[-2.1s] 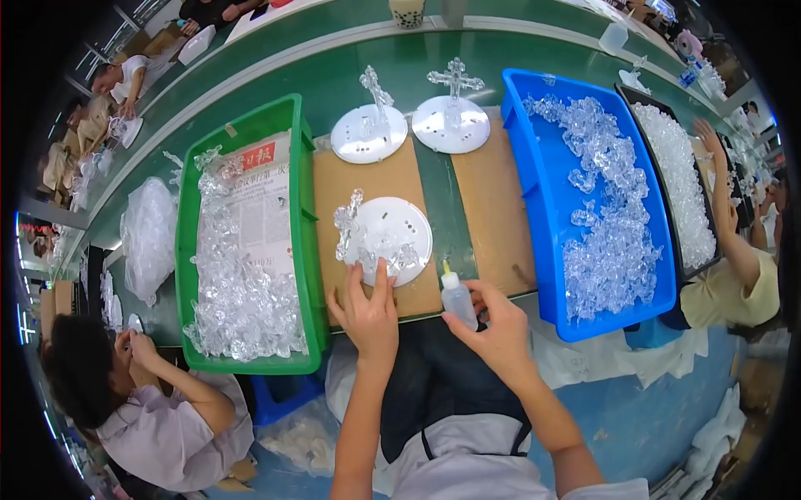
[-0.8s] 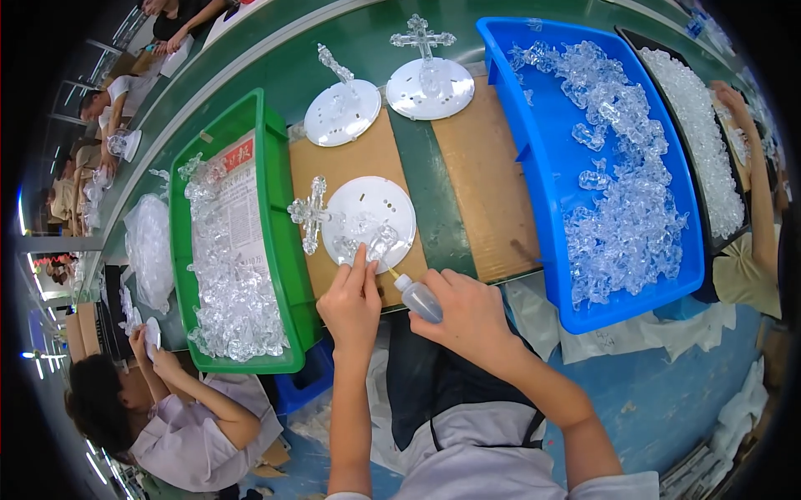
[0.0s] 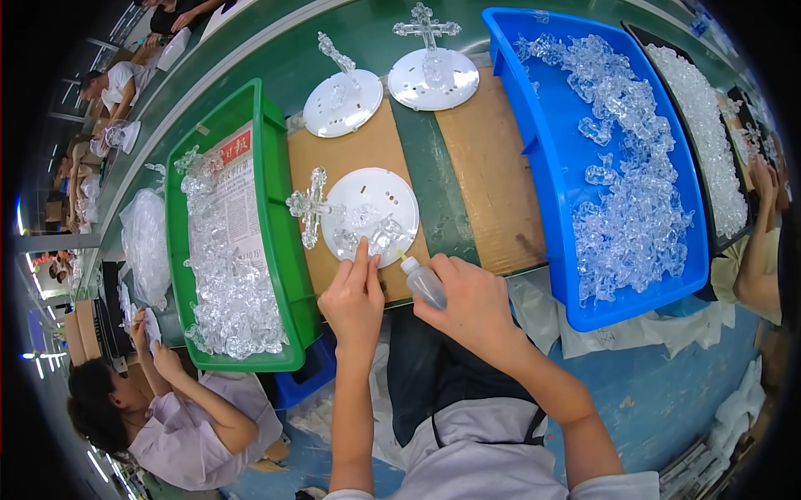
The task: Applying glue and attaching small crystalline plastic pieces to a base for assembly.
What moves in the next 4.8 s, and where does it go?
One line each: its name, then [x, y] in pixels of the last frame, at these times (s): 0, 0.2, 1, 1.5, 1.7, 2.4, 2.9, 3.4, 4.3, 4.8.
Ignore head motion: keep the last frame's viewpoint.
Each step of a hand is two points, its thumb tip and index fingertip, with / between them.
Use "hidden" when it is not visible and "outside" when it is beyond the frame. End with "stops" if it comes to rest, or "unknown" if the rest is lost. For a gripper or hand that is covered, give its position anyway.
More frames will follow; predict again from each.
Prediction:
small glue squeeze bottle: [425, 284] [429, 280] [406, 305] [395, 293] [391, 295] [451, 205] [447, 197] stops
white round base with crystal cross: [370, 217] [372, 217] [371, 218] [375, 217] [375, 218] [374, 218] [370, 215] [250, 138] [72, 154] [72, 154]
white round base with crystal cross: [343, 102] [343, 102] [343, 102] [343, 102] [343, 102] [343, 102] [343, 102] [343, 102] [362, 159] [401, 233]
left hand: [373, 259]/[366, 239] [375, 259]/[367, 239] [349, 258]/[330, 240] [348, 240]/[341, 226] [348, 241]/[339, 225] [349, 244]/[337, 226] [359, 288]/[349, 272] [376, 289]/[369, 279] [390, 279]/[369, 263] [418, 272]/[397, 245]
right hand: [423, 296]/[440, 277] [426, 293]/[443, 274] [399, 318]/[414, 287] [392, 305]/[404, 282] [387, 304]/[399, 283] [442, 228]/[464, 185] [451, 231]/[440, 175] [308, 26]/[288, 30] [381, 110]/[365, 91] [238, 219]/[239, 197]

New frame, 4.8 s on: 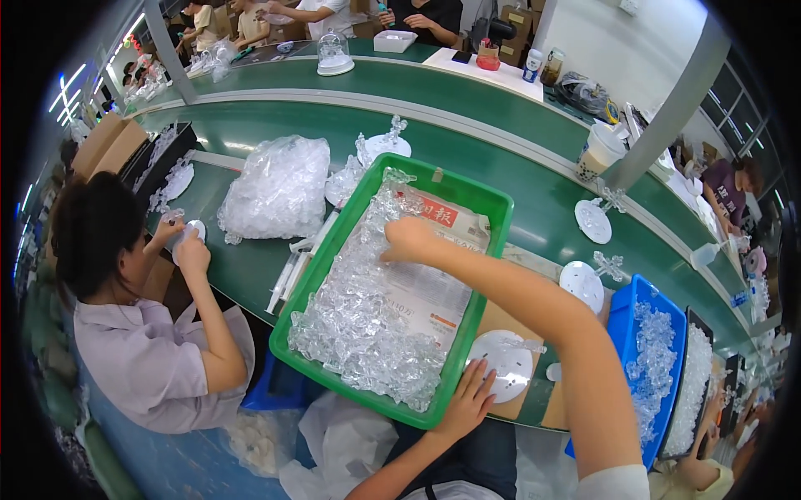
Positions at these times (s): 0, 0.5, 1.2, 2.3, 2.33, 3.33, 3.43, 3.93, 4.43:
white round base with crystal cross: [499, 366] [491, 356] [491, 356] [496, 361] [495, 361] [489, 373] [478, 371] [480, 364] [484, 363]
white round base with crystal cross: [386, 150] [386, 150] [386, 150] [386, 150] [386, 150] [534, 204] [523, 208] [519, 278] [519, 278]
clear crystal plastic piece: hidden [509, 375] [502, 392] [486, 372] [485, 372] hidden hidden hidden hidden
clear crystal plastic piece: hidden hidden hidden hidden hidden hidden hidden [629, 365] [538, 409]
left hand: [493, 397]/[494, 373] [501, 411]/[500, 380] [487, 401]/[486, 374] [481, 408]/[481, 394] [481, 409]/[481, 394] [480, 418]/[482, 389] [473, 415]/[476, 387] [467, 405]/[475, 379] [469, 402]/[473, 382]
right hand: [388, 259]/[399, 243] [521, 382]/[527, 362] [512, 397]/[513, 376] [483, 377]/[495, 371] [482, 377]/[494, 371] [540, 186]/[554, 178] [543, 193]/[551, 180] [625, 351]/[627, 345] [542, 419]/[553, 397]

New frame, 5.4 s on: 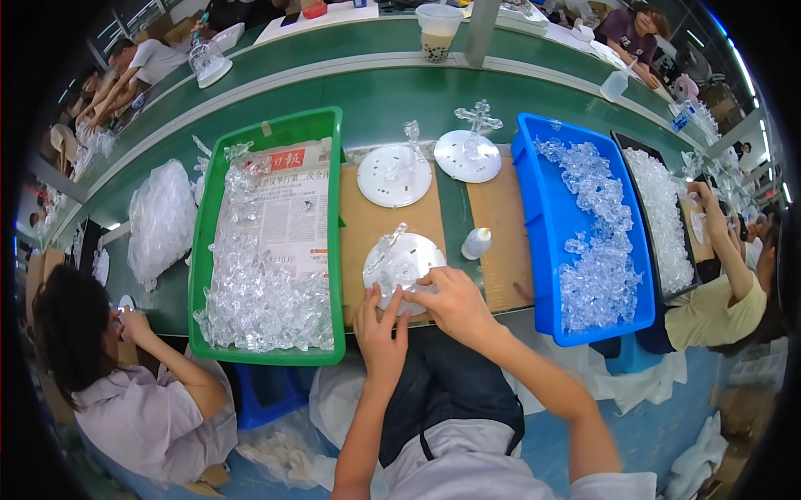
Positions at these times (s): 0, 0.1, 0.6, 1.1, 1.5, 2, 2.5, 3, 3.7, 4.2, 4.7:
small glue squeeze bottle: [476, 244] [476, 244] [474, 245] [432, 348] [424, 347] [430, 346] [436, 342] [432, 341] [414, 349] [404, 343] [398, 340]
left hand: [406, 315]/[398, 290] [402, 312]/[396, 291] [394, 312]/[391, 293] [392, 313]/[389, 292] [391, 313]/[388, 294] [391, 313]/[388, 293] [391, 313]/[388, 293] [394, 313]/[389, 294] [379, 305]/[375, 294] [386, 285]/[375, 267] [379, 283]/[372, 267]
right hand: [428, 303]/[410, 294] [439, 302]/[428, 288] [455, 263]/[477, 232] [421, 363]/[437, 338] [412, 360]/[428, 338] [418, 356]/[433, 337] [424, 351]/[439, 334] [421, 354]/[435, 333] [403, 361]/[418, 337] [393, 351]/[411, 333] [387, 348]/[409, 333]

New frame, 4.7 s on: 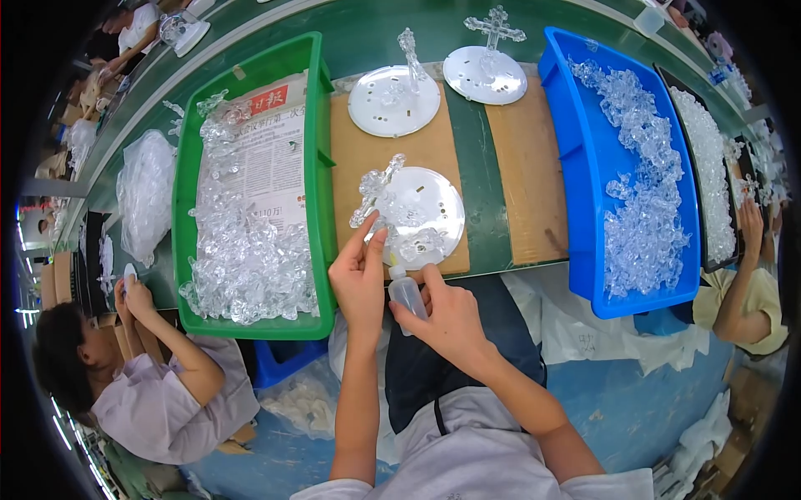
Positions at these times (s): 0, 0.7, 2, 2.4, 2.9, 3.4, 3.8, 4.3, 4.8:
small glue squeeze bottle: [407, 297] [497, 246] [508, 165] stops
white round base with crystal cross: [414, 217] [415, 218] outside [391, 7] outside stops
white round base with crystal cross: [394, 101] [394, 101] [394, 101] [394, 101] [391, 168] [419, 175] [335, 214] [386, 202] [391, 194]
clear crystal plastic piece: hidden hidden hidden hidden hidden hidden [321, 291] [414, 220] [390, 212]
left hand: [382, 230]/[374, 211] [380, 236]/[373, 214] [408, 262]/[405, 244] [424, 264]/[422, 244] [425, 259]/[409, 231] [442, 259]/[427, 226] [391, 291]/[402, 262] [407, 260]/[394, 233] [416, 264]/[404, 238]
right hand: [395, 307]/[421, 288] [476, 263]/[505, 224] outside outside [429, 112]/[398, 109] [324, 232]/[314, 217] [375, 271]/[328, 269] [414, 227]/[421, 206] [399, 212]/[410, 203]

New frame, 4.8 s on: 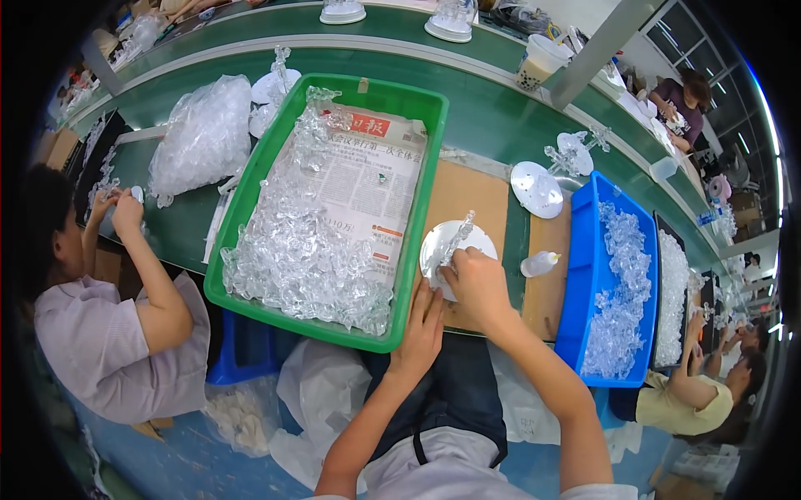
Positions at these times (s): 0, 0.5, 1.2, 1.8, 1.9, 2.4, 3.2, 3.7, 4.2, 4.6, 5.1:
white round base with crystal cross: [275, 87] [275, 87] [275, 87] [275, 87] [275, 87] [275, 87] [275, 87] [275, 87] [275, 87] [275, 87] [514, 122]
clear crystal plastic piece: hidden hidden hidden hidden hidden [590, 299] [471, 278] [470, 277] [466, 283] [475, 279] hidden
left hand: [438, 317]/[437, 292] [451, 318]/[447, 289] [453, 317]/[449, 287] [455, 317]/[454, 285] [453, 317]/[450, 285] [442, 314]/[443, 284] [444, 313]/[445, 286] [445, 314]/[444, 287] [445, 313]/[445, 287] [449, 299]/[451, 282] [448, 302]/[452, 285]
right hand: [444, 271]/[455, 267] [442, 275]/[452, 264] [448, 272]/[457, 259] [446, 272]/[460, 266] [441, 274]/[454, 265] [598, 303]/[600, 293] [469, 290]/[478, 276] [475, 276]/[488, 265] [471, 281]/[487, 273] [480, 278]/[494, 258] [526, 102]/[530, 101]

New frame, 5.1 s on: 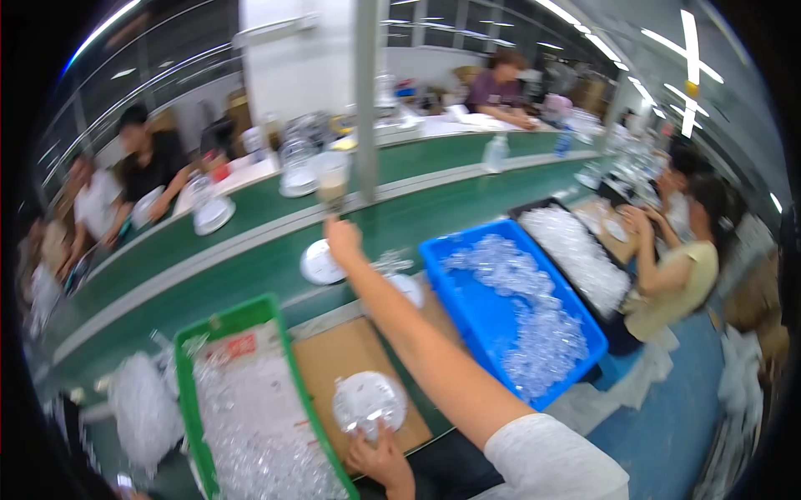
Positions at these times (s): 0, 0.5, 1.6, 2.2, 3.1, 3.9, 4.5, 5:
small glue squeeze bottle: hidden hidden [416, 364] [428, 429] [422, 428] [430, 431] [406, 447] [399, 447]
white round base with crystal cross: [324, 262] [324, 345] [337, 347] stops
left hand: [388, 432]/[379, 421] [366, 428]/[356, 417] [375, 435]/[365, 422] [376, 435]/[364, 424] [374, 436]/[363, 425] [376, 434]/[366, 422] [354, 425]/[340, 414] [351, 425]/[338, 415]
right hand: [329, 227]/[332, 222] [327, 311]/[317, 287] [413, 378]/[428, 350] [429, 437]/[427, 421] [423, 436]/[422, 421] [429, 438]/[431, 422] [403, 454]/[408, 439] [396, 455]/[400, 441]

